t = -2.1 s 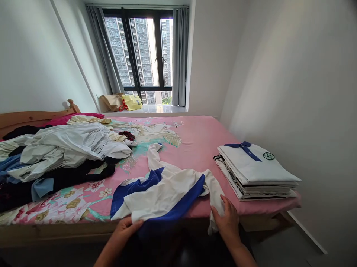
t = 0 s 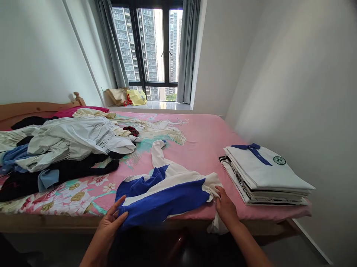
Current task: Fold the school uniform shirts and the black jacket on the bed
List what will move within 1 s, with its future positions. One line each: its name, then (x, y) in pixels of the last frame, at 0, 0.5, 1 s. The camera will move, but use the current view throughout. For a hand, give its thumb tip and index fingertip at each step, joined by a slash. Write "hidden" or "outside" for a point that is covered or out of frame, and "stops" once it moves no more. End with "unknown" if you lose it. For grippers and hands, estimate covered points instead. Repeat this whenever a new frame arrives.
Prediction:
left hand: (131, 212)/(127, 195) (132, 212)/(133, 207) unknown
right hand: (218, 198)/(216, 187) (235, 193)/(229, 193) (224, 207)/(217, 197)

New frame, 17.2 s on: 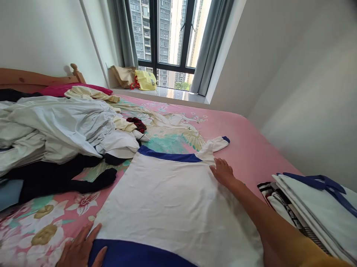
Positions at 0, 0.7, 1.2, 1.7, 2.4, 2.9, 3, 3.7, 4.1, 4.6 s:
white and blue long-sleeved school shirt: (170, 204) (182, 211) (177, 201) stops
right hand: (210, 168)/(212, 161) (197, 194)/(197, 183) (196, 194)/(197, 183) (195, 193)/(196, 181) (195, 180)/(198, 170) (196, 189)/(199, 176) (211, 190)/(216, 180) (231, 239)/(239, 217) outside/(240, 244) (237, 260)/(230, 232)

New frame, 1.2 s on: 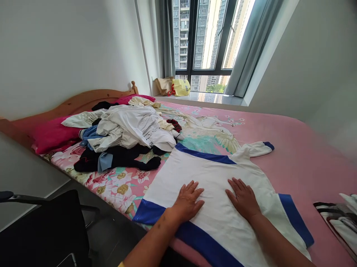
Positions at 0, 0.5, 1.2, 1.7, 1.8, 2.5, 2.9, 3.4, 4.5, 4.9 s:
white and blue long-sleeved school shirt: (212, 197) (212, 197) (212, 197) (212, 197) (212, 197) (212, 197) (212, 197) (212, 197) (213, 196) (224, 209)
left hand: (197, 200)/(198, 188) (183, 173)/(182, 166) (185, 161)/(181, 153) (186, 161)/(181, 153) (186, 161)/(181, 153) (183, 203)/(184, 186) (173, 201)/(173, 185) (251, 243)/(247, 218) outside outside
right hand: (229, 191)/(230, 181) (228, 189)/(229, 179) (228, 178)/(232, 170) (229, 185)/(233, 175) (246, 190)/(253, 183) (267, 240)/(281, 225) outside/(279, 250) (271, 254)/(266, 231) outside outside

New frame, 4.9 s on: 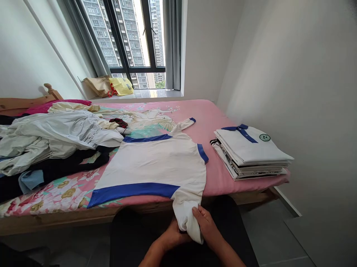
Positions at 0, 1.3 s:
left hand: (192, 238)/(193, 216) (186, 223)/(188, 235)
right hand: (194, 206)/(186, 209) (208, 207)/(199, 205)

